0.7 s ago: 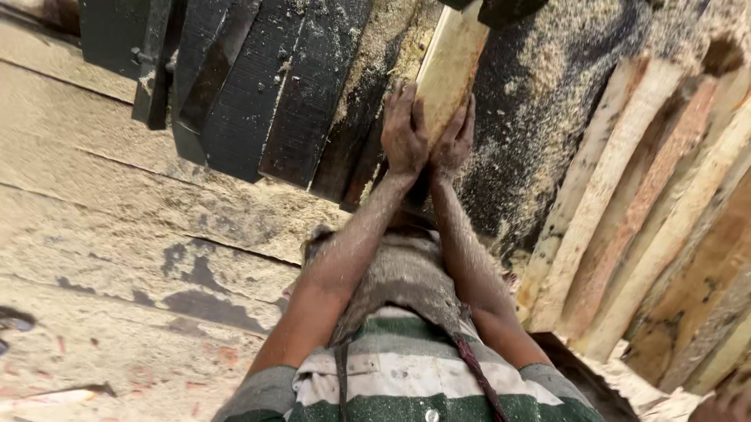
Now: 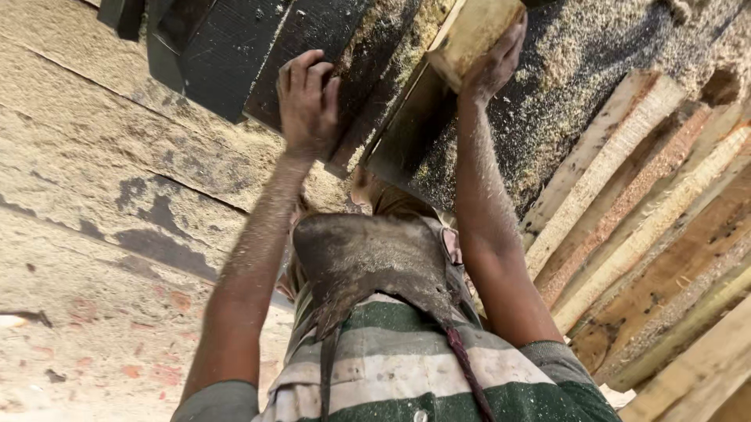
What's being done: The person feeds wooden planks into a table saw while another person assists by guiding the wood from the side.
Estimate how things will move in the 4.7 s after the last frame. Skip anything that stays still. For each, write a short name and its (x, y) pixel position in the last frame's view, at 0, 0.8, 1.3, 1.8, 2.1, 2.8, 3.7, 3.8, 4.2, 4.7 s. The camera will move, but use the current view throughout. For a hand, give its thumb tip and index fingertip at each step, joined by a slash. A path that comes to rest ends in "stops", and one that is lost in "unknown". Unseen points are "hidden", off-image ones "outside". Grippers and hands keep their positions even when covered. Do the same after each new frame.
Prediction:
pale wooden plank: (475, 35) hidden hidden (456, 105) (411, 163) (396, 103) (409, 46) (425, 39) (430, 50) (415, 33)
left hand: (334, 76)/(327, 65) (344, 66)/(332, 57) (330, 151)/(326, 136) (330, 223)/(329, 209) (351, 247)/(341, 222) (331, 217)/(317, 203) (395, 133)/(375, 58) (408, 122)/(393, 42) (389, 111)/(383, 78) (362, 84)/(366, 72)
right hand: (518, 29)/(525, 14) (494, 68)/(532, 32) (454, 165)/(448, 162) (462, 91)/(515, 74) (381, 166)/(438, 148) (344, 137)/(407, 126) (381, 60)/(420, 62) (398, 44)/(432, 46) (409, 107)/(425, 94) (398, 114)/(398, 97)

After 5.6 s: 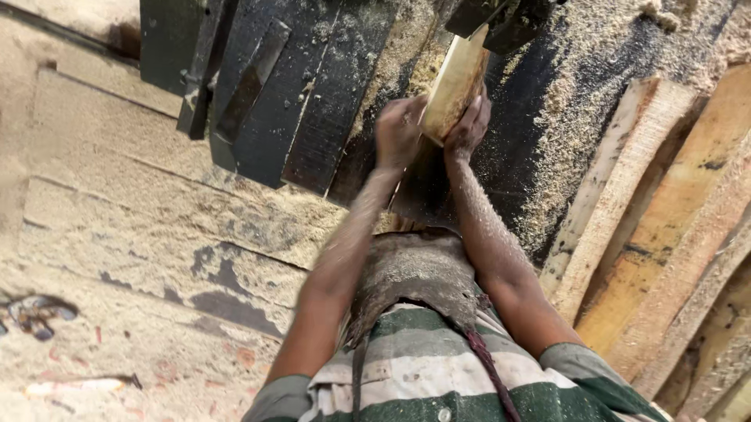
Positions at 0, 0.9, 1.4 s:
pale wooden plank: (455, 82) (478, 27) hidden
left hand: (423, 99)/(423, 101) (356, 108)/(344, 95) (347, 102)/(338, 93)
right hand: (462, 101)/(478, 92) outside (521, 63)/(550, 40)

